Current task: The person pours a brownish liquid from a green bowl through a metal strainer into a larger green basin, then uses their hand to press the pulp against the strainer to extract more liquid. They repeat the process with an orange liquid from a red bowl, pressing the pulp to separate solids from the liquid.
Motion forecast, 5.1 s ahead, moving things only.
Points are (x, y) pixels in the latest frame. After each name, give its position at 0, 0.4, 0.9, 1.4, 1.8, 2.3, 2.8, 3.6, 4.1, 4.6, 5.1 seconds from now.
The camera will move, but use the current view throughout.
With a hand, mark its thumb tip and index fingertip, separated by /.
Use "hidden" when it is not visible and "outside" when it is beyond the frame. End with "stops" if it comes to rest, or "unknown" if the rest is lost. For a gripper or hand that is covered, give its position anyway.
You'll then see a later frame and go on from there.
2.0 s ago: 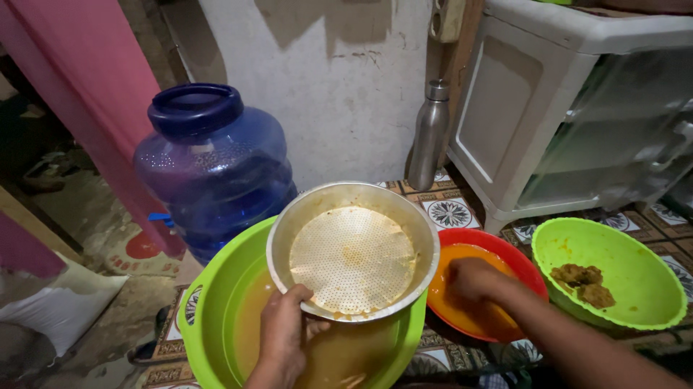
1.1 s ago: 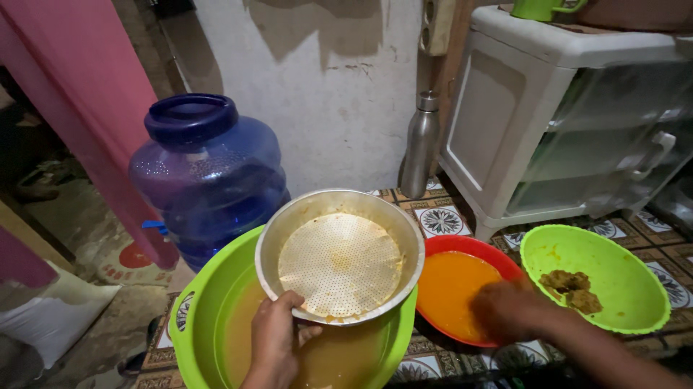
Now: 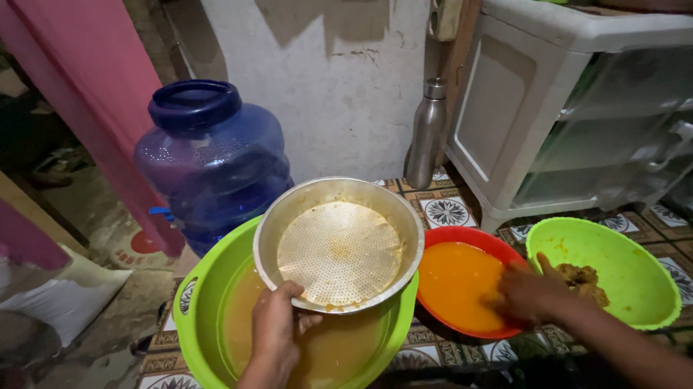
round metal strainer: (339, 245) (335, 247) (335, 249) (333, 250) (331, 250) (332, 251) (332, 259) (323, 272) (319, 269) (316, 271) (314, 275)
red plastic bowl: (472, 282) (472, 282) (472, 282) (472, 282) (472, 282) (472, 282) (472, 282) (481, 283) (504, 313) (510, 268) (423, 237)
left hand: (297, 288)/(300, 281) (293, 289)/(297, 283) (293, 292)/(297, 285) (292, 293)/(296, 283) (291, 295)/(294, 286) (292, 296)/(294, 283) (286, 304)/(290, 287) (274, 319)/(276, 300) (276, 314)/(280, 295) (276, 316)/(279, 292) (276, 315)/(282, 297)
right hand: (493, 306)/(488, 297) (450, 315)/(451, 319) (460, 294)/(443, 269) (465, 316)/(463, 317) (456, 265)/(450, 260) (461, 279)/(455, 270) (524, 288)/(576, 293) (516, 323)/(514, 324) (548, 359)/(546, 358) (589, 314)/(586, 312) (514, 265)/(516, 268)

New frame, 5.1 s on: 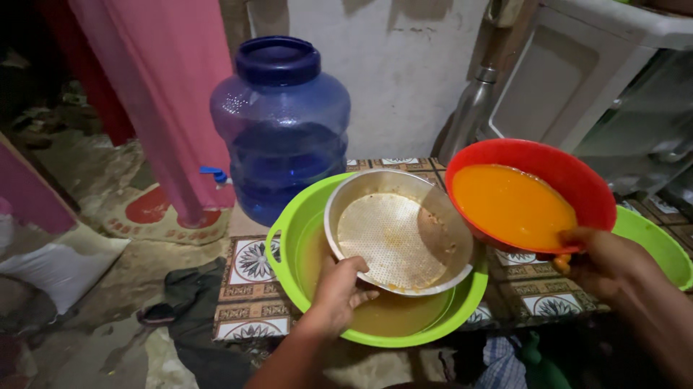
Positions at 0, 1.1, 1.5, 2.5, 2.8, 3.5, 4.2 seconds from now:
red plastic bowl: (530, 197) (510, 189) (509, 189) (501, 185) (496, 188) (487, 187) (494, 187)
right hand: (565, 235)/(563, 239) (557, 214)/(552, 220) (557, 213)/(556, 219) (542, 218)/(542, 219) (542, 212)/(539, 218) (535, 211)/(530, 217) (542, 206)/(539, 211)

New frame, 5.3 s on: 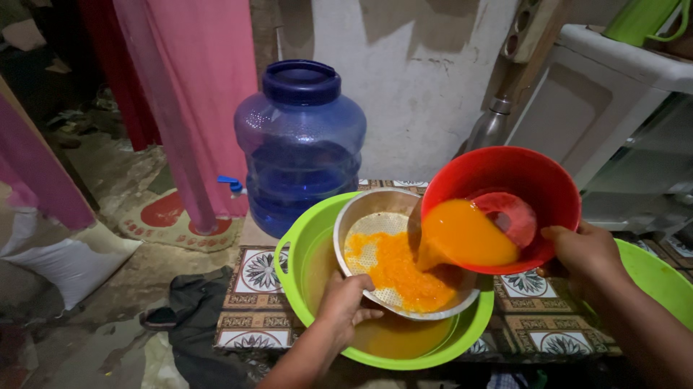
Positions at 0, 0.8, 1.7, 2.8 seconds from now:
red plastic bowl: (500, 211) (493, 205) (489, 209) (472, 211)
right hand: (547, 228)/(550, 230) (541, 220)/(542, 217) (539, 221)/(542, 209) (529, 224)/(528, 186)

